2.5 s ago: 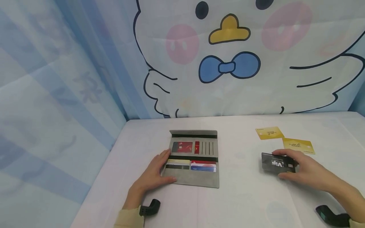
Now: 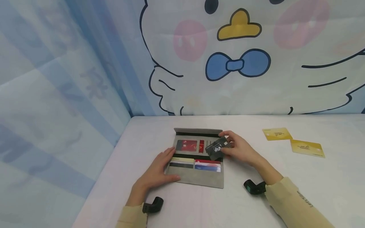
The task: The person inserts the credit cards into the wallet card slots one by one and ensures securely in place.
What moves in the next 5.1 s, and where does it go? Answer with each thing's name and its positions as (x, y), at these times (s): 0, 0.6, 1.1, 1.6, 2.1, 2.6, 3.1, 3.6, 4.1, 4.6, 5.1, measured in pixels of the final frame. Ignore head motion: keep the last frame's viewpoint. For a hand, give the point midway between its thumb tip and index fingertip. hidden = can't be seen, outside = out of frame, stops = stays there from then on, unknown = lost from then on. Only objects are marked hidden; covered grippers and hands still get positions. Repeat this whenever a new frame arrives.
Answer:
right hand: (221, 142) (225, 147) (226, 145) (220, 145) (219, 145) (218, 145) (218, 146) (218, 146) (217, 146) (211, 146) (217, 147)

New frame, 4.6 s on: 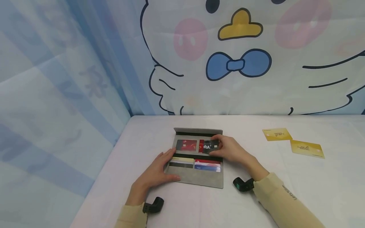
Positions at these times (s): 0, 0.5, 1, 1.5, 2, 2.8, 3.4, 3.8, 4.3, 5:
right hand: (211, 146) (217, 147) (210, 146) (208, 146) (206, 146) (206, 146) (212, 143) (217, 139) (243, 128) (271, 127)

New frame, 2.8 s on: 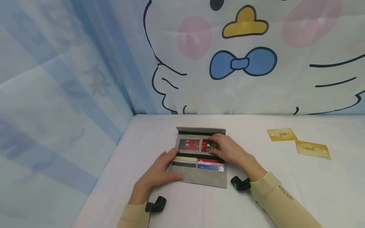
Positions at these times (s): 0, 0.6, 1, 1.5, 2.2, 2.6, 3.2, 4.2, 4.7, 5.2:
yellow card: (282, 134) (282, 134) (282, 134) (282, 134) (282, 134) (281, 134) (276, 133) (276, 133) stops
right hand: (209, 146) (215, 143) (221, 139) (247, 128) (275, 127) (276, 130) (276, 130) (279, 133) (275, 129) (274, 129)

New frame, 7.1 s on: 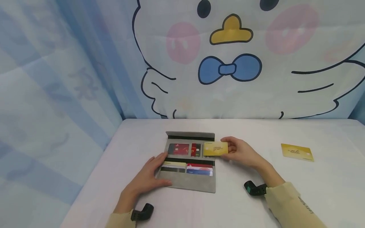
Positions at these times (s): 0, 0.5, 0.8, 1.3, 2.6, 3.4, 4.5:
yellow card: (216, 149) (213, 150) (211, 151) (211, 152) (210, 151) (206, 150) (202, 150)
right hand: (222, 148) (218, 150) (217, 150) (216, 150) (214, 150) (210, 150) (202, 149)

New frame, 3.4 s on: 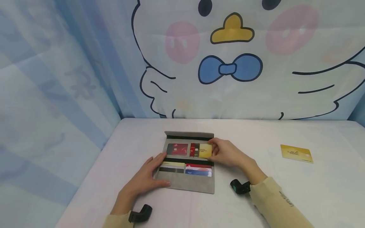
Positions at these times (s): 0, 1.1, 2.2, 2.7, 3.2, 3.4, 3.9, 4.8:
right hand: (209, 151) (201, 150) (201, 150) (201, 150) (208, 144) (215, 143) (229, 141) (283, 142)

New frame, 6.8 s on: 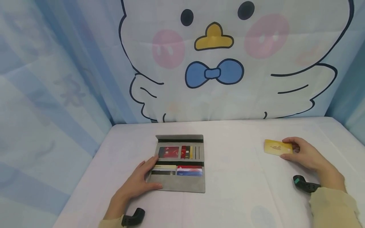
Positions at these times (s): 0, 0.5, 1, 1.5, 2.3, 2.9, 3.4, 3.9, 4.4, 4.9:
yellow card: (278, 148) (266, 145) (262, 146) (257, 144) (227, 147) (207, 147) (201, 149) stops
right hand: (282, 147) (269, 142) (264, 146) (260, 142) (232, 147) (212, 146) (207, 147) (208, 149) stops

